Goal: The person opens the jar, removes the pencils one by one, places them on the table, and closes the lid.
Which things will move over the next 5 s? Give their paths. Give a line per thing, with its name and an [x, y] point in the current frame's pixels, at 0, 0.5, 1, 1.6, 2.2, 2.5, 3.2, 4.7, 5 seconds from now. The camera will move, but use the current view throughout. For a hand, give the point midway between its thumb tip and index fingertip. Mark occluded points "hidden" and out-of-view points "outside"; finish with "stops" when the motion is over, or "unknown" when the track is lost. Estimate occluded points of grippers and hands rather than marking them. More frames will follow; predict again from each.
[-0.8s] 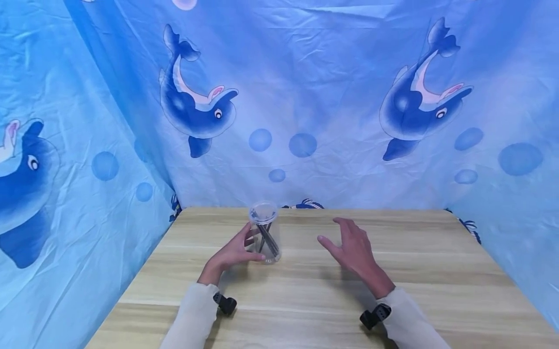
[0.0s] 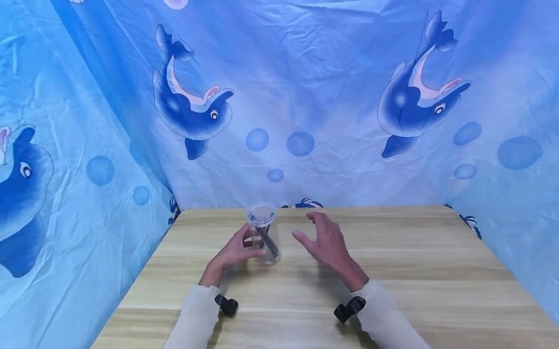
right hand: [296, 225] [275, 222] [262, 220] [261, 219] [264, 218] [265, 217] [262, 223] [267, 222] [268, 219]

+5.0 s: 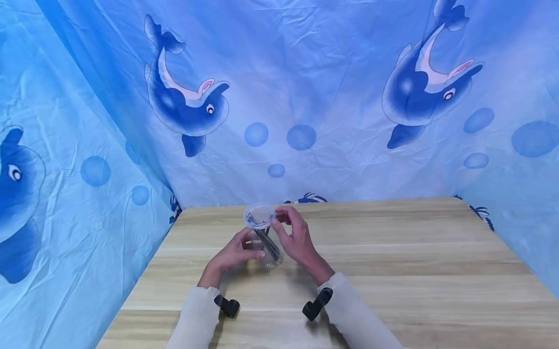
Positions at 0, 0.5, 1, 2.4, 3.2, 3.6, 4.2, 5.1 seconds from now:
round translucent lid: [259, 216] [260, 216] [261, 216] [261, 215] [261, 216] [262, 215] [266, 209] [280, 209]
right hand: [268, 217] [263, 215] [265, 217] [262, 212] [259, 217] [260, 217] [265, 210] [279, 211]

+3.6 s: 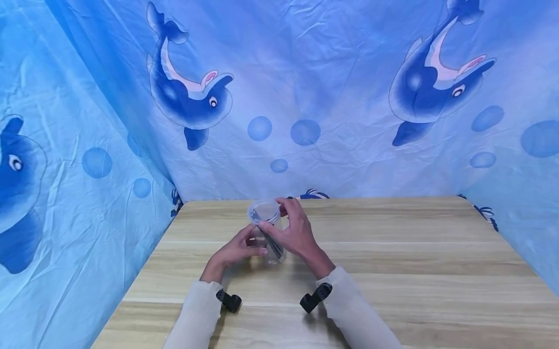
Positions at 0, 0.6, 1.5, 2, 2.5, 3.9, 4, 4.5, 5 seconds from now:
round translucent lid: [265, 211] [269, 205] [283, 206] [285, 225] [287, 242] [289, 286] [288, 286] [284, 287] [282, 287]
right hand: [262, 213] [268, 207] [283, 208] [286, 226] [288, 245] [292, 295] [294, 296] [293, 295] [292, 290]

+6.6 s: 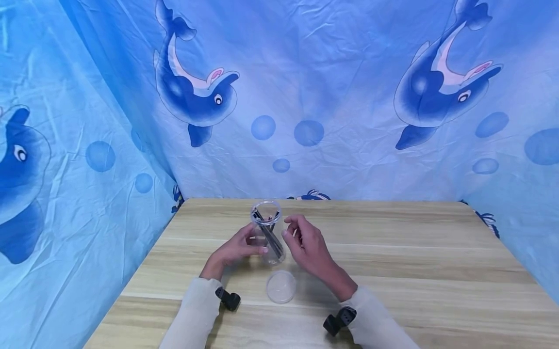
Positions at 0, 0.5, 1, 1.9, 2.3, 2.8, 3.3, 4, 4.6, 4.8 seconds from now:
right hand: [279, 229] [268, 218] [264, 212] [263, 220] [263, 222] [263, 221] [263, 220] [264, 218] [270, 201] [273, 199]

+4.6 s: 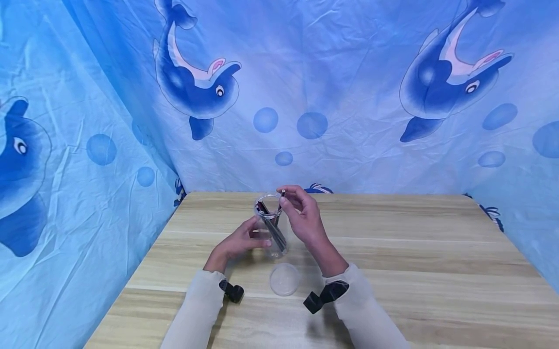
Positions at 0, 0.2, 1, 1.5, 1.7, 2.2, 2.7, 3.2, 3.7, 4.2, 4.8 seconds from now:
dark blue striped pencil: [277, 216] [278, 213] [282, 204] [296, 194] [305, 190] [324, 184] [326, 192] [316, 213] [309, 234] [305, 253] [305, 260]
right hand: [274, 195] [276, 193] [290, 182] [311, 178] [323, 175] [346, 168] [345, 165] [322, 182] [306, 203] [298, 224] [299, 234]

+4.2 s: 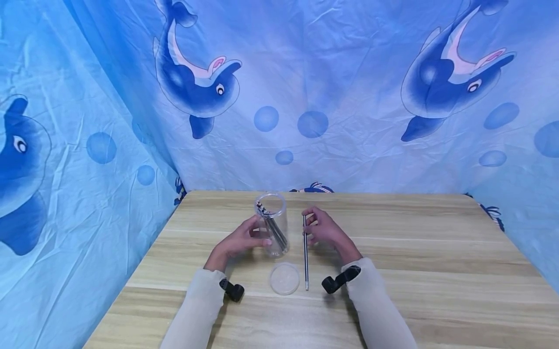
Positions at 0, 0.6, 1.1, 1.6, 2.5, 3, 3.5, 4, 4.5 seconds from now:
right hand: [299, 223] [299, 234] stops

